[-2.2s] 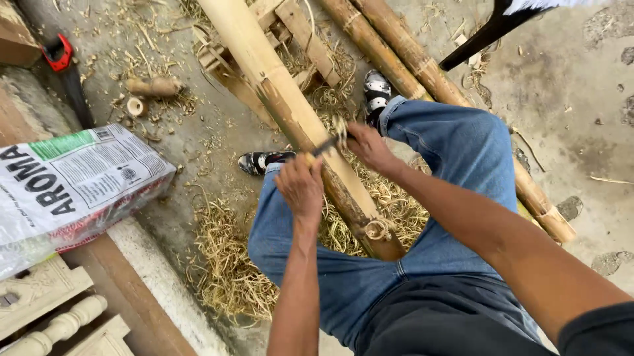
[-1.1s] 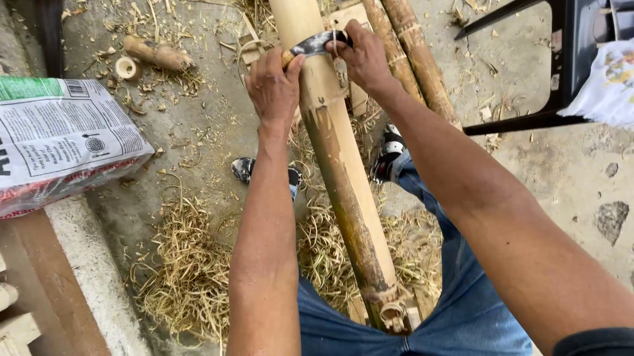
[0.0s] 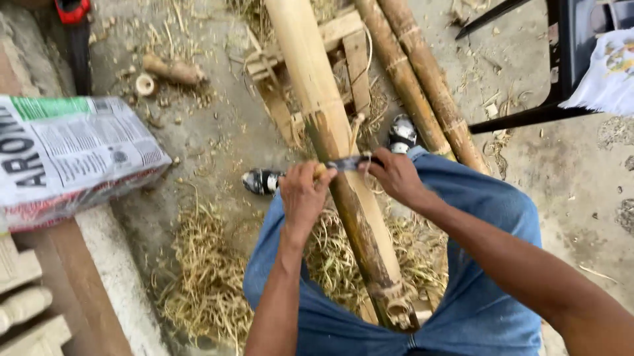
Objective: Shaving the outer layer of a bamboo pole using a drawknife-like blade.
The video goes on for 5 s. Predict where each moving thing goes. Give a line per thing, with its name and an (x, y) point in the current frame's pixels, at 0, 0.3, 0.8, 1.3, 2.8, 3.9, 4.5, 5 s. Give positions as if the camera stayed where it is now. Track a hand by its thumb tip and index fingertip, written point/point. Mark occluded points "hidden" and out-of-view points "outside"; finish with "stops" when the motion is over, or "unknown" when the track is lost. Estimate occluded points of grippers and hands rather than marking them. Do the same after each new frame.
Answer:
curved blade knife with wooden handle: (344, 163) (311, 51) (334, 118) (366, 209) (395, 269) (333, 128) (369, 242) (308, 70)
left hand: (333, 172)/(318, 170) (302, 68)/(282, 70) (324, 130)/(303, 129) (357, 218)/(341, 217) (386, 276)/(370, 270) (323, 142)/(308, 146) (362, 253)/(348, 249) (299, 81)/(285, 90)
right hand: (367, 160)/(368, 163) (328, 54)/(339, 58) (345, 120)/(360, 118) (384, 208)/(390, 205) (407, 263)/(412, 259) (346, 129)/(362, 127) (388, 239)/(397, 240) (325, 65)/(337, 64)

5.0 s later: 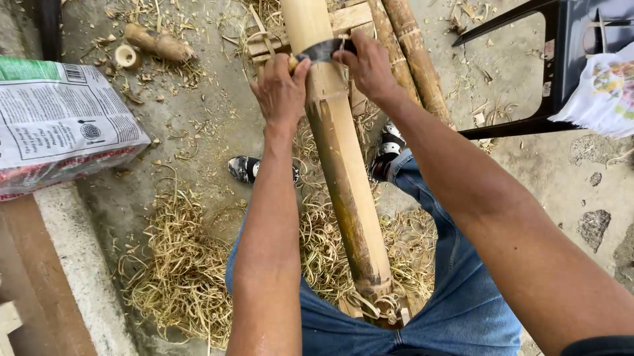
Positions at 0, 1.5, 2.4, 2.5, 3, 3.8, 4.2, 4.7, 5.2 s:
curved blade knife with wooden handle: (320, 51) (346, 152) (333, 84) (334, 89) (339, 146) (349, 162) (364, 238) (323, 60) (353, 187)
left hand: (309, 62)/(292, 71) (331, 159)/(321, 166) (318, 94)/(303, 101) (319, 99)/(304, 105) (323, 151)/(313, 157) (335, 170)/(319, 167) (349, 245)/(338, 246) (310, 72)/(297, 82) (341, 198)/(328, 194)
right hand: (339, 47)/(350, 48) (363, 146)/(373, 150) (345, 88)/(366, 85) (345, 93)/(366, 90) (357, 143)/(363, 146) (368, 163)/(380, 164) (383, 237)/(390, 236) (339, 66)/(358, 65) (375, 187)/(384, 191)

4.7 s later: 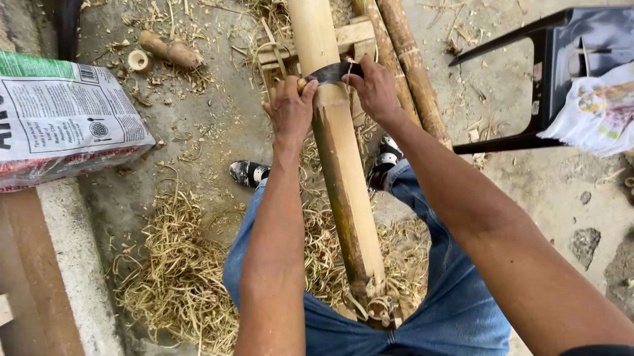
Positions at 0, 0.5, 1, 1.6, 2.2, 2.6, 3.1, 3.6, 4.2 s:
curved blade knife with wooden handle: (330, 73) (354, 195) (347, 165) (333, 84) (363, 253) (338, 116) (332, 90) (365, 213) (340, 110)
left hand: (318, 83)/(303, 92) (342, 205)/(329, 201) (335, 172)/(323, 177) (318, 97)/(307, 104) (349, 257)/(336, 253) (323, 125)/(314, 135) (318, 101)/(307, 106) (352, 222)/(339, 220) (325, 121)/(314, 129)
right hand: (345, 80)/(362, 80) (375, 196)/(384, 201) (369, 164)/(375, 164) (351, 86)/(364, 87) (384, 254)/(393, 253) (357, 114)/(367, 119) (349, 88)/(363, 90) (384, 217)/(395, 217) (355, 110)/(369, 112)

